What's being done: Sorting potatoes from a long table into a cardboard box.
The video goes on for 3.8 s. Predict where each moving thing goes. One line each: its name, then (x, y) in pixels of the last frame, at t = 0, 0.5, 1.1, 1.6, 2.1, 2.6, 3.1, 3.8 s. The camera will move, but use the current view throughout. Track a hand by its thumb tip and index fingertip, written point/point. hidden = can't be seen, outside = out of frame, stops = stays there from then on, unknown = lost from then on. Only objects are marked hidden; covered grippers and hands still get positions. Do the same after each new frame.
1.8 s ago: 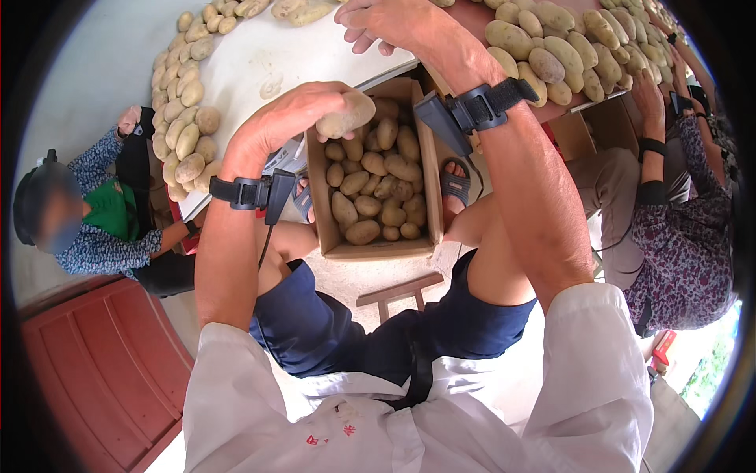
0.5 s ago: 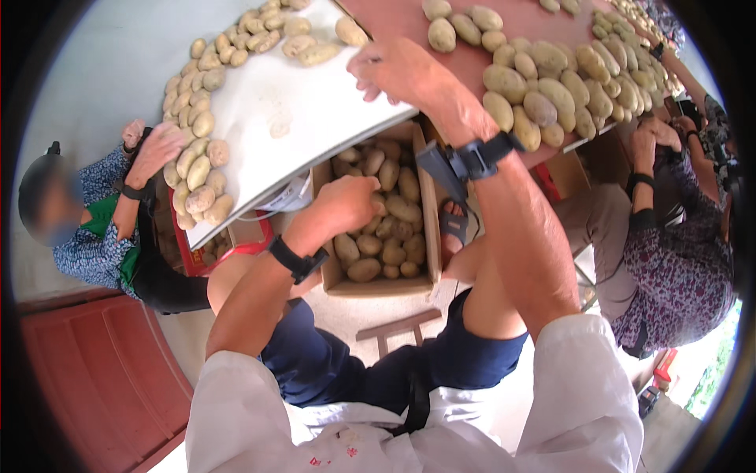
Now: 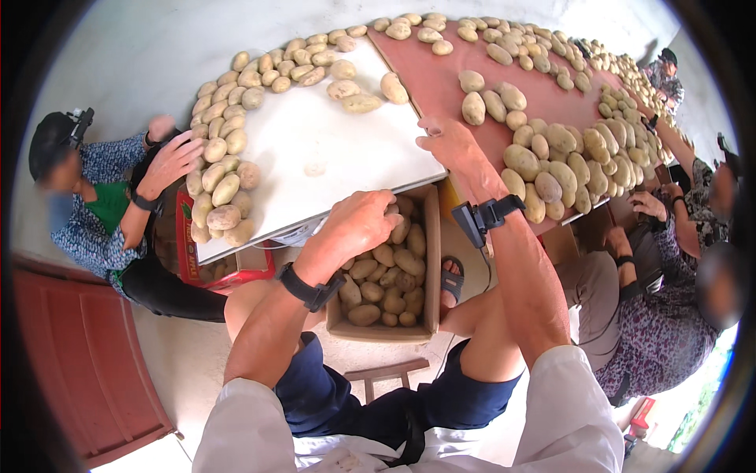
brown-spotted potato: (343, 90) (339, 89) (324, 112) (311, 140) stops
long yellowish potato: (361, 103) (352, 103) (346, 126) (340, 149) stops
roundish pale potato: (344, 70) (344, 70) (344, 70) (344, 70) (348, 70) (355, 111) (386, 140) (373, 169)
left hand: (395, 220)/(387, 202) (386, 205)/(371, 203) (366, 205)/(354, 197) (364, 210)/(351, 202) (370, 213)/(355, 208) (371, 208)/(357, 201) (367, 205)/(353, 201) (373, 209)/(359, 202)
right hand: (422, 142)/(422, 128) (358, 99)/(361, 78) (331, 125)/(335, 104) (322, 112)/(332, 95) (353, 75)/(346, 61) (362, 121)/(355, 104) (391, 153)/(386, 135) (385, 174)/(383, 149)

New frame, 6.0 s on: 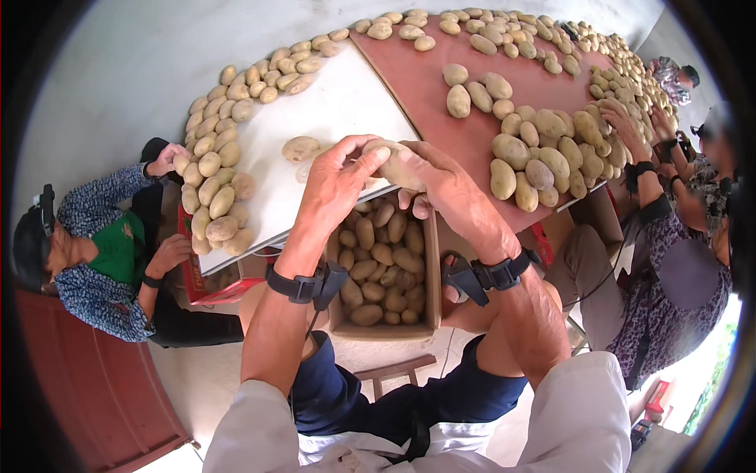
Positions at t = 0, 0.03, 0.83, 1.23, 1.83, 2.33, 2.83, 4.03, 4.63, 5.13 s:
brown-spotted potato: (301, 149) (301, 149) (301, 149) (301, 149) (301, 149) (301, 149) (301, 149) (300, 148) (317, 150) (334, 164)
long yellowish potato: (332, 156) (332, 156) (332, 156) (332, 156) (332, 156) (332, 156) (332, 156) (337, 152) (339, 156) (355, 177)
roundish pale potato: hidden hidden hidden hidden (360, 178) (360, 178) (356, 173) (376, 282) stops
long pinkish-tan potato: (398, 164) (398, 166) (404, 162) (410, 157) (400, 222) (385, 203) stops
left hand: (382, 154)/(384, 142) (380, 152)/(384, 143) (380, 152)/(388, 138) (389, 162)/(396, 141) (349, 136)/(357, 125) (341, 141)/(350, 133) (347, 182)/(344, 156) (342, 167)/(330, 154) (344, 157)/(320, 136) (347, 190)/(334, 149)
right hand: (416, 147)/(395, 166) (414, 148)/(394, 165) (425, 148)/(403, 179) (418, 153)/(399, 179) (403, 234)/(391, 214) (436, 197)/(427, 180) (439, 175)/(430, 166) (440, 172)/(432, 164) (409, 177)/(404, 168) (375, 184)/(361, 162)

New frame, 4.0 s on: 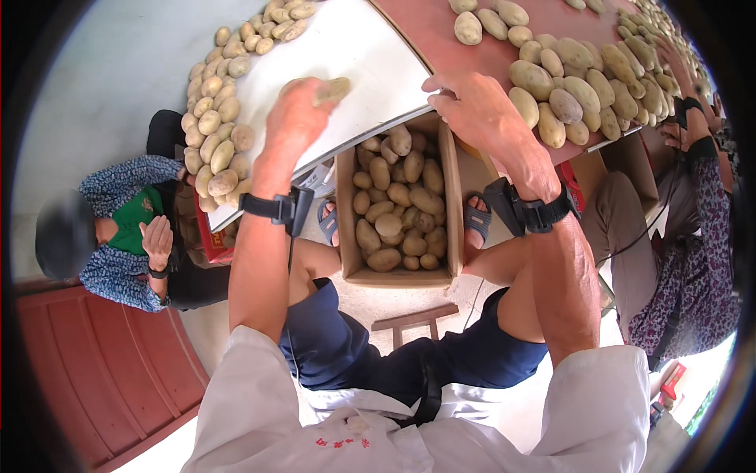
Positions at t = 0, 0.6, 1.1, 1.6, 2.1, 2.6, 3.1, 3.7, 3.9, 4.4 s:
brown-spotted potato: (295, 91) (319, 90) (334, 103) (303, 114) (302, 135) (298, 139) (308, 140) (314, 119) stops
long yellowish potato: (333, 90) (341, 94) (355, 113) (347, 129) (347, 80) (349, 107) (351, 115) (394, 81) (396, 75) (384, 76)
left hand: (340, 104)/(328, 93) (345, 95)/(321, 77) (349, 128)/(334, 87) (312, 118)/(303, 100) (304, 147)/(296, 123) (304, 152)/(295, 127) (316, 144)/(306, 122) (319, 131)/(306, 104) (321, 133)/(308, 106) (327, 138)/(309, 106)
right hand: (445, 99)/(438, 92) (410, 107)/(406, 99) (379, 119)/(363, 98) (358, 138)/(366, 114) (347, 73)/(350, 75) (346, 87)/(349, 70) (349, 99)/(351, 79) (407, 98)/(404, 84) (404, 93)/(408, 85) (389, 99)/(389, 98)

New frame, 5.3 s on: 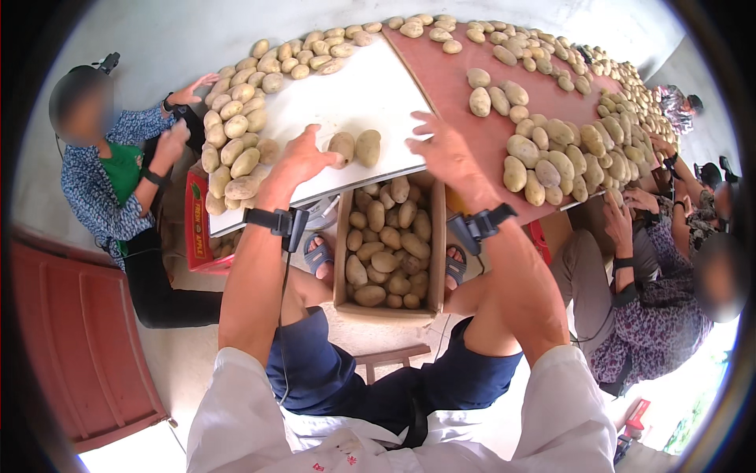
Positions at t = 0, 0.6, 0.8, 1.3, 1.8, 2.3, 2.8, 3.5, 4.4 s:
left hand: (334, 158)/(312, 126) (305, 213)/(302, 203) (298, 216)/(301, 211) (302, 217)/(308, 208) (281, 222)/(290, 214) (254, 210)/(265, 196) (281, 198)/(293, 183) (286, 198)/(300, 184) (283, 235)/(290, 218)
right hand: (408, 142)/(416, 121) (598, 197)/(583, 171) (560, 242)/(554, 222) (510, 221)/(505, 203) (483, 220)/(479, 207) (500, 227)/(493, 213) (524, 240)/(519, 227) (512, 247)/(509, 233) (486, 231)/(479, 220)

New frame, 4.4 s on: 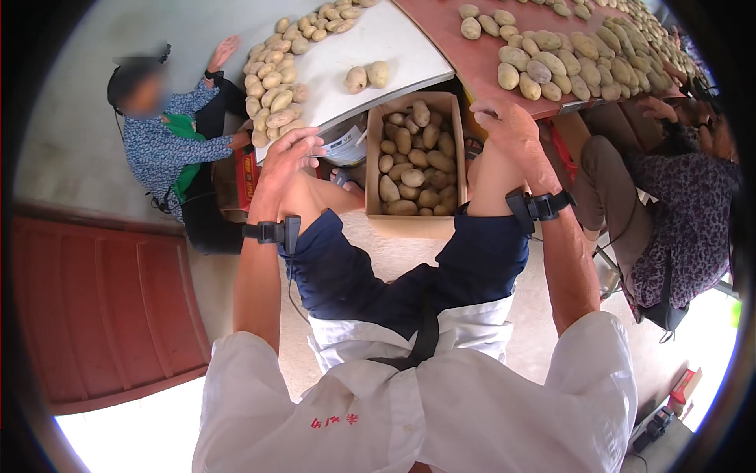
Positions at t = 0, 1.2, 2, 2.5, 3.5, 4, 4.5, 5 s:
roundish pale potato: (412, 177) (412, 177) (412, 177) (412, 177) (414, 182) (410, 159) (410, 123) (428, 55)
large oblong potato: (439, 161) (437, 161) (416, 121) (403, 73) stops
left hand: (310, 138)/(316, 129) (339, 51)/(349, 50) (327, 44)/(339, 42) (323, 45)/(336, 43) (329, 44)/(339, 44) stops
right hand: (481, 114)/(476, 109) (437, 173)/(441, 165) (405, 115)/(416, 118) (404, 84)/(416, 63) (419, 191)/(417, 176) (412, 158)/(409, 162) (421, 118)/(406, 122) (421, 57)/(434, 43)

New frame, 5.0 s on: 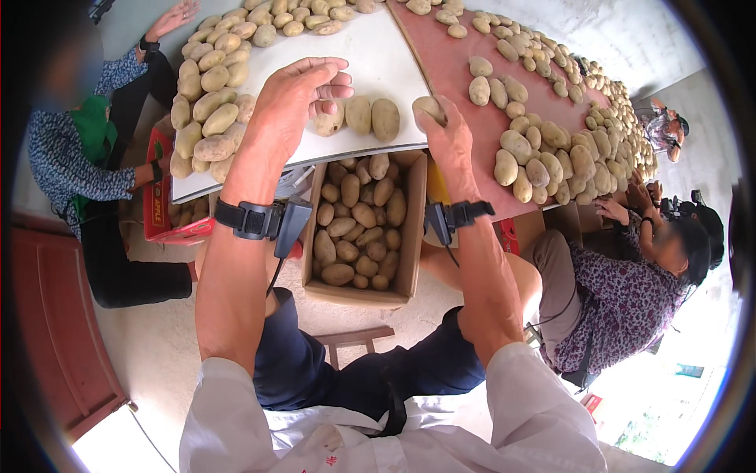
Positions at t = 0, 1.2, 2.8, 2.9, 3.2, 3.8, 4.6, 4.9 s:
small pinkish potato: hidden (375, 247) (444, 114) stops
long tapered potato: (325, 248) (325, 248) (325, 248) (325, 248) (325, 248) (326, 250) (423, 155) (478, 116)
left hand: (329, 67)/(344, 68) (331, 64)/(344, 65) (348, 61)/(356, 67) (350, 59)/(358, 64) (340, 63)/(347, 67) (345, 55)/(354, 59) stops
right hand: (420, 112)/(437, 97) (371, 256)/(374, 243) (407, 195)/(405, 187) (394, 210)/(390, 203) (333, 256)/(338, 246) (322, 247)/(331, 241) (425, 158)/(424, 144) (470, 118)/(485, 109)

